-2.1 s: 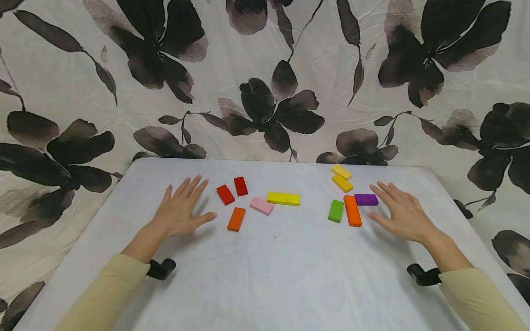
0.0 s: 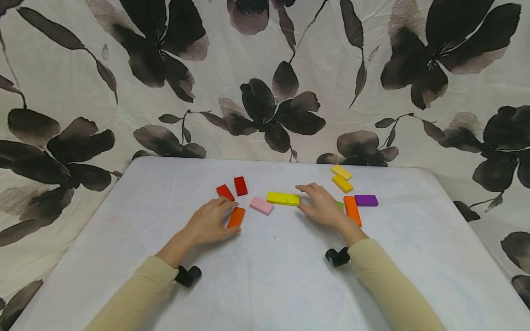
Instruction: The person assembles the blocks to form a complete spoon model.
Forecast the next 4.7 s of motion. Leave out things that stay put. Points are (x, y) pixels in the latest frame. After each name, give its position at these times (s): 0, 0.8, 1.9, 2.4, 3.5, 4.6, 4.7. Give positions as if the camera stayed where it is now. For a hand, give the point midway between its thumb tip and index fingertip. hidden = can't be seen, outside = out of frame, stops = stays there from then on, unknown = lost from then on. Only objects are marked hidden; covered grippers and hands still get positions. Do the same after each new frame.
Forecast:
long yellow block: (283, 199) (283, 199) (285, 201) (289, 209) (291, 224) (289, 229) (288, 230)
right hand: (289, 196) (279, 198) (283, 203) (286, 215) (285, 226) (280, 235) (279, 236)

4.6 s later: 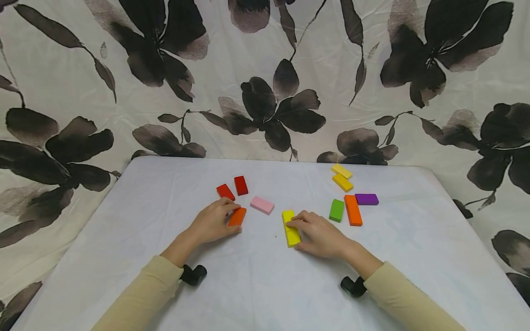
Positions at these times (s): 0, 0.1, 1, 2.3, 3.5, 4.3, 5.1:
short orange block: (237, 218) (237, 218) (237, 218) (244, 210) (284, 200) (287, 206) (286, 207)
left hand: (234, 217) (234, 217) (234, 217) (234, 212) (273, 200) (277, 205) (277, 206)

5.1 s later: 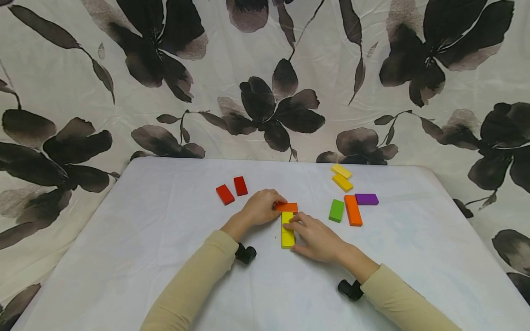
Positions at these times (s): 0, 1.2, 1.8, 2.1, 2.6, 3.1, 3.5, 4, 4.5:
green block: (336, 211) (336, 211) (336, 211) (336, 211) (336, 210) (336, 210) (335, 210) (326, 216) (314, 228)
right hand: (279, 236) (291, 221) (316, 204) (324, 204) (326, 208) (325, 209) (324, 209) (315, 215) (302, 228)

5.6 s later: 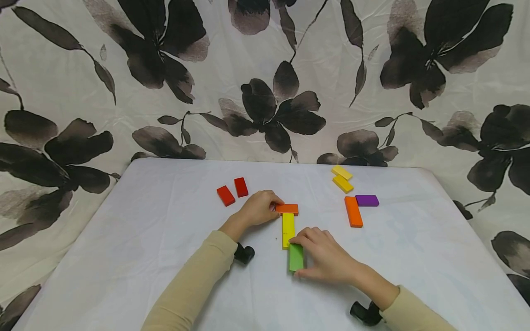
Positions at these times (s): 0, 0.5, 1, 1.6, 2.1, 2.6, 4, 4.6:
left hand: (274, 209) (274, 209) (274, 209) (274, 209) (274, 209) (275, 209) (283, 231) (282, 232)
right hand: (284, 257) (279, 263) (277, 262) (277, 264) (278, 264) (278, 263) (322, 219) (344, 202)

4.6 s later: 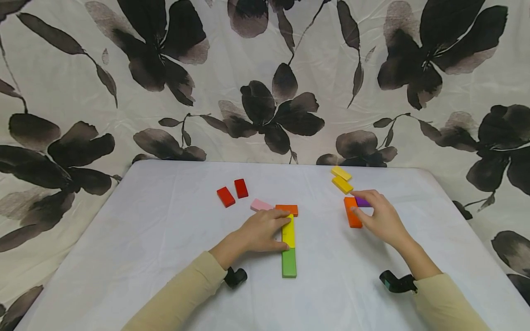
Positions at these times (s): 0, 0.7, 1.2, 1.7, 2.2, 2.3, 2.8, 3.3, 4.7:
purple block: (364, 201) (364, 201) (367, 200) (367, 202) (369, 199) (369, 199) (360, 206) (348, 222) (311, 283)
right hand: (343, 202) (356, 197) (357, 199) (356, 202) (359, 200) (359, 200) (351, 208) (340, 225) (302, 285)

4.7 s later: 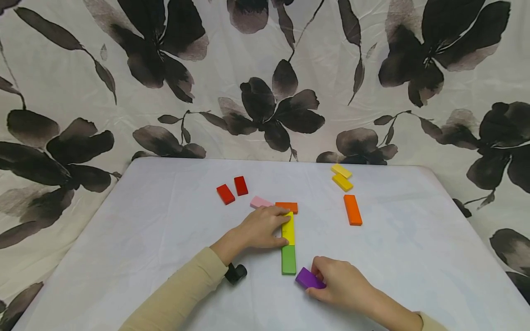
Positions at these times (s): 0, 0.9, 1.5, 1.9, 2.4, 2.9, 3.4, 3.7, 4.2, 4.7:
purple block: (311, 280) (305, 291) (299, 295) (296, 295) (291, 292) stops
right hand: (302, 283) (295, 287) (290, 296) (286, 295) (279, 291) (278, 291) (277, 292) (284, 283) (301, 253) (321, 220)

